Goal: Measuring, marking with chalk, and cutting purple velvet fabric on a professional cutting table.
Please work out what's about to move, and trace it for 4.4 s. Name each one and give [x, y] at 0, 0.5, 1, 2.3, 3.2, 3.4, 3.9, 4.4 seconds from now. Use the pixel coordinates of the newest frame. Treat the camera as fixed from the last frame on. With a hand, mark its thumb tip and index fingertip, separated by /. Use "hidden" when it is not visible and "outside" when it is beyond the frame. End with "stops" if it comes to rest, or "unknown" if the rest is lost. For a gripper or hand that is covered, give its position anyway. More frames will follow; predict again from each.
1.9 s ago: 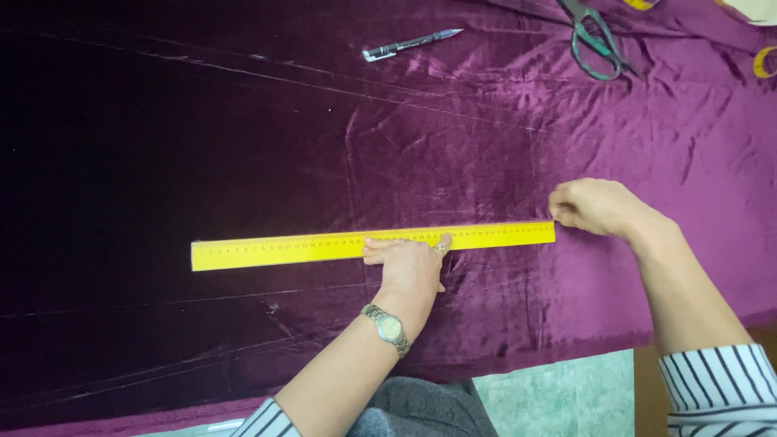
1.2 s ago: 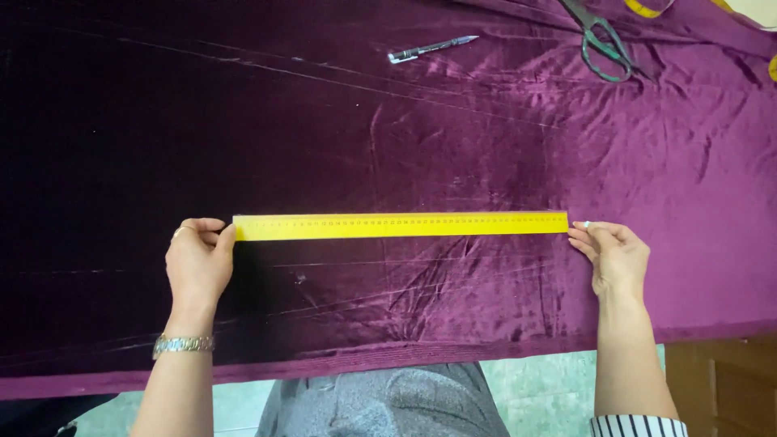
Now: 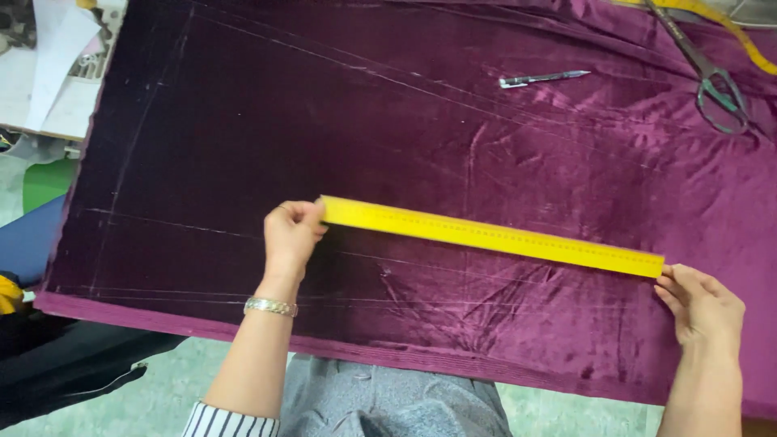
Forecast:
yellow ruler: [489, 238] [23, 236] [65, 286] [86, 289] stops
small white chalk piece: [667, 269] [346, 228] [218, 187] [113, 159] [130, 161] stops
left hand: [321, 203]/[319, 213] outside [79, 269]/[64, 243] [106, 269]/[89, 247] stops
right hand: [675, 268]/[677, 270] [345, 232]/[344, 223] [218, 189]/[220, 184] [115, 158]/[118, 163] [133, 159]/[136, 163] stops

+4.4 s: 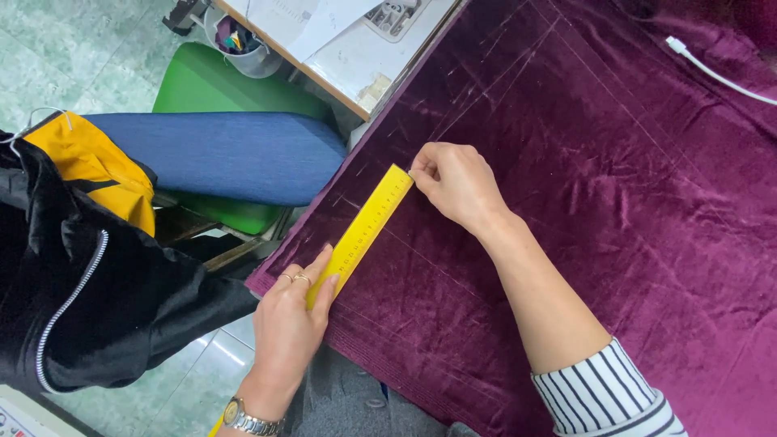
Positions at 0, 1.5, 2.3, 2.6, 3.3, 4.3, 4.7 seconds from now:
yellow ruler: [312, 295] [515, 268] [574, 262] [539, 269] [509, 289] [525, 287] [523, 287]
small white chalk piece: [410, 174] [646, 395] [728, 416] [707, 405] [663, 393] [677, 403] [674, 403]
left hand: [334, 283]/[324, 246] [421, 182]/[410, 170] [443, 192]/[431, 135] [402, 153]/[392, 116] [344, 165]/[333, 159] [364, 157]/[356, 162] [362, 157]/[353, 161]
right hand: [422, 174]/[416, 181] [648, 401]/[652, 397] [729, 421]/[731, 421] [710, 413]/[711, 410] [665, 399]/[666, 398] [678, 405]/[679, 407] [681, 407]/[678, 407]

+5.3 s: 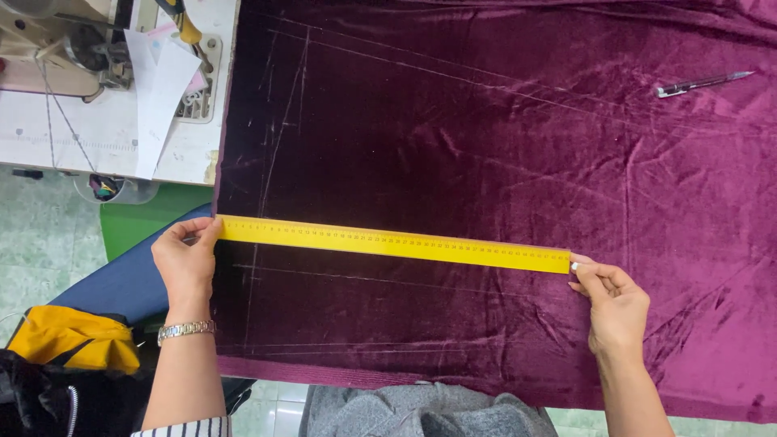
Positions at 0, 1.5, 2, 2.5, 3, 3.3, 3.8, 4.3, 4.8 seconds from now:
yellow ruler: [393, 244] [375, 247] [377, 248] [383, 247] [383, 250] [371, 250] [339, 250] [332, 248] [331, 246]
small white chalk piece: [574, 266] [575, 271] [575, 270] [575, 270] [534, 243] [369, 225] [220, 215] hidden hidden
left hand: [218, 219]/[214, 224] [213, 221]/[209, 226] [213, 223]/[209, 227] [213, 223]/[209, 228] [242, 237]/[240, 236] [256, 249]/[248, 236] [274, 258]/[252, 234] [292, 269]/[284, 240] [290, 266]/[288, 235]
right hand: [580, 266]/[579, 267] [579, 273]/[577, 274] [579, 272]/[576, 276] [580, 272]/[578, 275] [537, 247]/[545, 235] [371, 230]/[364, 214] [223, 212]/[221, 211] [220, 208]/[225, 212] [232, 211]/[232, 212]

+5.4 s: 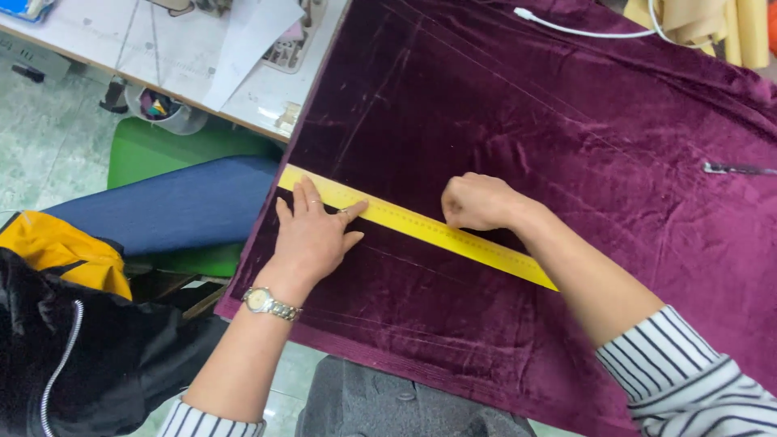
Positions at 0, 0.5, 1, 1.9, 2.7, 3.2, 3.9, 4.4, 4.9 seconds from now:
yellow ruler: [431, 231] [431, 232] [439, 233] [443, 237] [479, 241] [558, 209] [498, 228] [517, 221] [578, 237]
small white chalk piece: hidden hidden hidden hidden [528, 298] [582, 303] [532, 292] [540, 290] [586, 299]
left hand: [362, 235]/[362, 206] [411, 265]/[413, 229] [489, 303]/[490, 264] [466, 280]/[468, 245] [470, 231]/[464, 218] [412, 199]/[407, 149] [377, 171]/[365, 123] [372, 165]/[361, 117] [388, 196]/[369, 148]
right hand: [454, 219]/[448, 221] [444, 212]/[441, 216] [444, 215]/[439, 219] [591, 284]/[587, 284] [533, 303]/[536, 303] [584, 307]/[586, 307] [534, 296]/[535, 297] [540, 291]/[543, 296] [586, 302]/[586, 305]

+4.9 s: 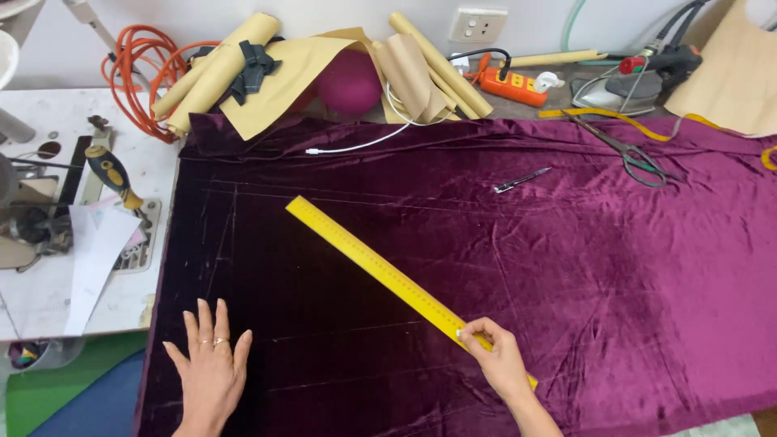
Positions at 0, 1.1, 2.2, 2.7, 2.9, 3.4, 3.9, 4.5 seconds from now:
yellow ruler: [410, 293] outside outside [763, 164] [756, 166] stops
small white chalk piece: [460, 333] outside outside outside outside hidden hidden hidden
left hand: [249, 334]/[219, 301] [544, 400]/[538, 397] [706, 351]/[699, 346] unknown
right hand: [461, 335]/[462, 337] outside outside outside outside outside outside [645, 176]/[642, 162]

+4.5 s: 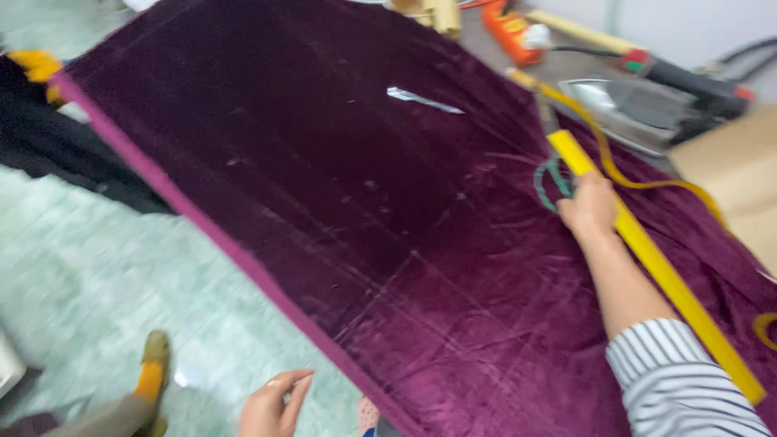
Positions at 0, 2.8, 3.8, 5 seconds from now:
green-handled scissors: [557, 164] [605, 436] outside outside
left hand: [306, 382]/[311, 376] [384, 371]/[389, 362] [404, 381]/[408, 374] [404, 402]/[407, 387]
right hand: [563, 202]/[576, 188] [565, 429]/[578, 426] outside outside

